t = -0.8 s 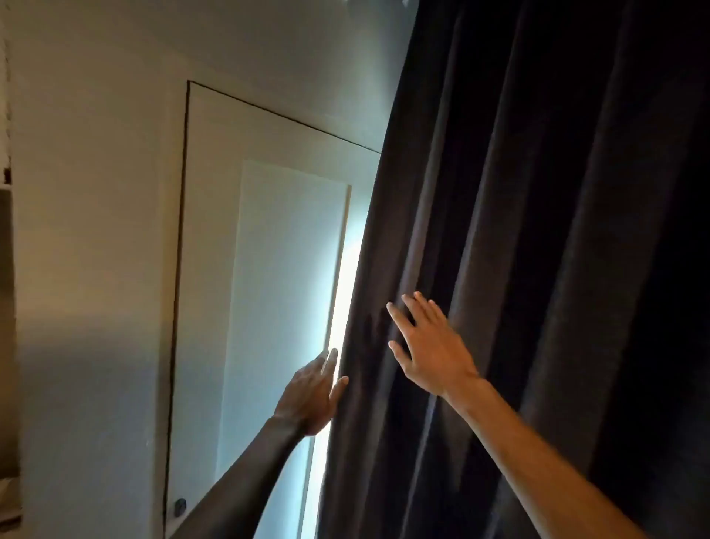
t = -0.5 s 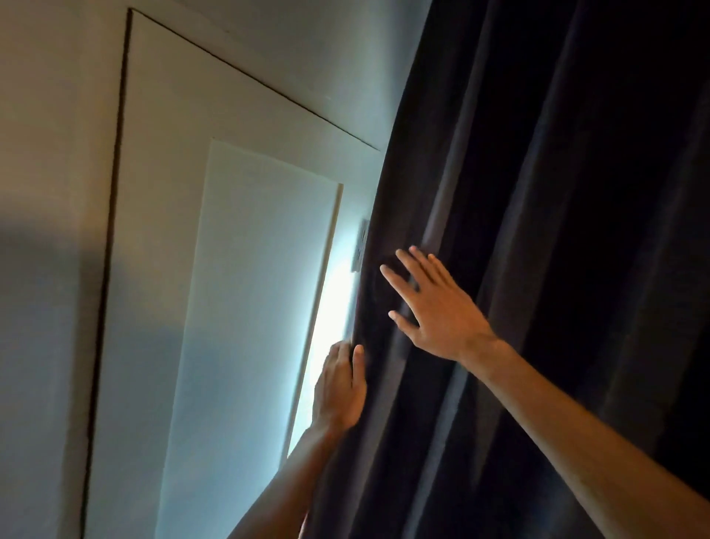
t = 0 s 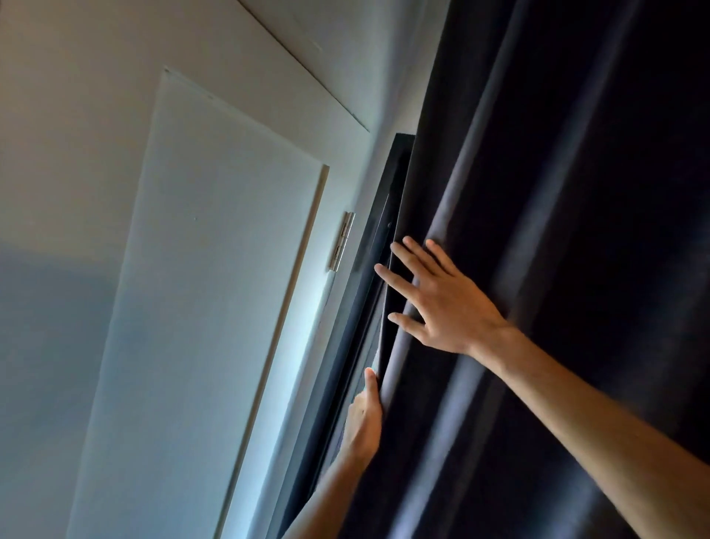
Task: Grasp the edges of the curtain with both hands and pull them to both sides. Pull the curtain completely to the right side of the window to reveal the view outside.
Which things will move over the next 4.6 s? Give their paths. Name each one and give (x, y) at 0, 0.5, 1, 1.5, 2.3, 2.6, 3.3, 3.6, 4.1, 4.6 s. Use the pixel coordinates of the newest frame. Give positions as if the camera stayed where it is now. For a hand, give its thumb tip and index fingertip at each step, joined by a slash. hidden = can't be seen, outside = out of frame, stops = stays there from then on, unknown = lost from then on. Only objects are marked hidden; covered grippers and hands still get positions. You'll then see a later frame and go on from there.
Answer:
dark gray curtain: (549, 278) (563, 276) (530, 289) (536, 298) (628, 400) outside outside hidden hidden hidden
left hand: (371, 366)/(395, 400) (382, 375)/(386, 370) (374, 398)/(364, 405) (353, 420)/(355, 425) (403, 443)/(394, 440) (482, 457)/(469, 456) outside outside unknown
right hand: (390, 313)/(383, 261) (394, 302)/(388, 257) (383, 324)/(393, 299) (375, 357)/(391, 308) (459, 378)/(481, 325) (564, 393)/(604, 347) outside outside unknown

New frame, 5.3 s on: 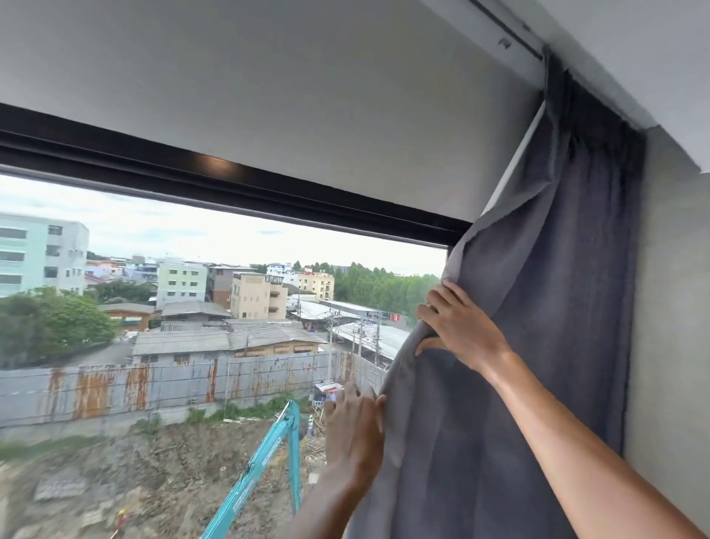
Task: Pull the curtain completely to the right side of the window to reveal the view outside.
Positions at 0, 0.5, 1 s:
dark gray curtain: (521, 328) (520, 327) (526, 346)
left hand: (380, 395)/(374, 403) (377, 473)/(369, 439) (330, 446)/(314, 405)
right hand: (410, 347)/(434, 321) (426, 401)/(434, 362) (417, 397)/(420, 368)

